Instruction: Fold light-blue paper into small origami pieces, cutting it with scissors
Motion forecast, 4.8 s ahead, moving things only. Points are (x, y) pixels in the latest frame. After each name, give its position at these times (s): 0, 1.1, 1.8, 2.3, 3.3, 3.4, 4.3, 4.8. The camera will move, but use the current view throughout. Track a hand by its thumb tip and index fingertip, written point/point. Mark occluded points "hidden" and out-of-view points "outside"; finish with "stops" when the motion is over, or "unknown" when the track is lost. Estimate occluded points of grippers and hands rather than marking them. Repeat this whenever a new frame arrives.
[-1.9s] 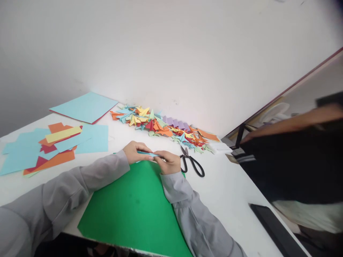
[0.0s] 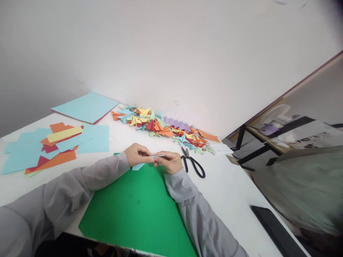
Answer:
small folded light-blue paper: (147, 160) (145, 163) (144, 163) (143, 162) (144, 160) (144, 160) (142, 166) (141, 167)
left hand: (154, 160)/(153, 159) (155, 161)/(154, 161) (155, 161)/(154, 162) (155, 159)/(153, 160) (155, 150)/(152, 159) (155, 150)/(152, 158) (158, 158)/(154, 163) (158, 156)/(155, 162)

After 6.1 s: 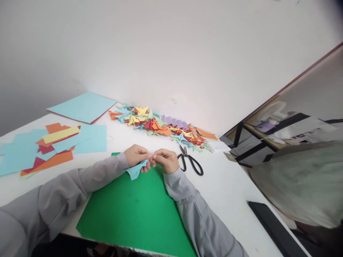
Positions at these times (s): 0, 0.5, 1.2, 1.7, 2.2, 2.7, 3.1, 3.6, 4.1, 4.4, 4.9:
small folded light-blue paper: (138, 167) (138, 167) (140, 165) (139, 165) (139, 165) (141, 163) (141, 164) (147, 155) (150, 155) stops
left hand: (156, 156)/(152, 162) (156, 156)/(152, 161) (156, 159)/(152, 164) (154, 159)/(152, 163) (155, 159)/(152, 163) (156, 158)/(152, 162) (156, 159)/(152, 163) (153, 157)/(152, 161) (153, 159)/(152, 163) (154, 160)/(152, 163) (152, 158)/(152, 155)
right hand: (152, 156)/(153, 157) (154, 153)/(153, 154) (153, 156)/(152, 153) (153, 157)/(153, 154) (153, 157)/(154, 155) (156, 154)/(154, 155) (156, 153)/(155, 154) (158, 154)/(157, 147) (152, 158)/(152, 154) (152, 159)/(153, 156) (156, 154)/(157, 154)

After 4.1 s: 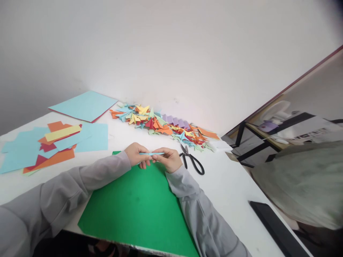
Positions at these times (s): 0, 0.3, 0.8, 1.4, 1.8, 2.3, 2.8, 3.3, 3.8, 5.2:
left hand: (154, 158)/(152, 162) (155, 159)/(153, 162) (153, 157)/(153, 154) (152, 157)/(153, 156) (155, 156)/(152, 158) (152, 153)/(152, 150) (153, 151)/(152, 151) (153, 150)/(151, 149) (152, 146)/(147, 151) (152, 156)/(153, 150)
right hand: (153, 157)/(153, 153) (153, 158)/(154, 155) (157, 153)/(158, 153) (153, 154)/(153, 154) (153, 155)/(153, 155) (156, 153)/(155, 152) stops

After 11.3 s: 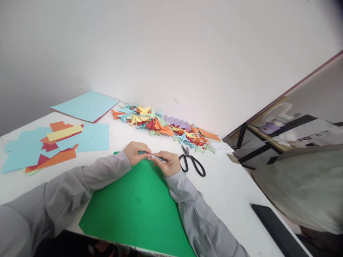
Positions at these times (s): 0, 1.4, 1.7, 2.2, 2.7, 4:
small folded light-blue paper: (152, 156) (153, 151) (153, 150) (150, 149) (151, 151) (144, 160)
left hand: (151, 155)/(152, 157) (151, 150)/(151, 147) (151, 149)/(153, 147) (150, 145)/(153, 146) (150, 151)/(151, 150) (154, 157)/(151, 157)
right hand: (152, 158)/(150, 156) (156, 153)/(154, 151) (158, 153)/(156, 149) (157, 153)/(156, 149) (153, 155)/(153, 152) (153, 157)/(152, 157)

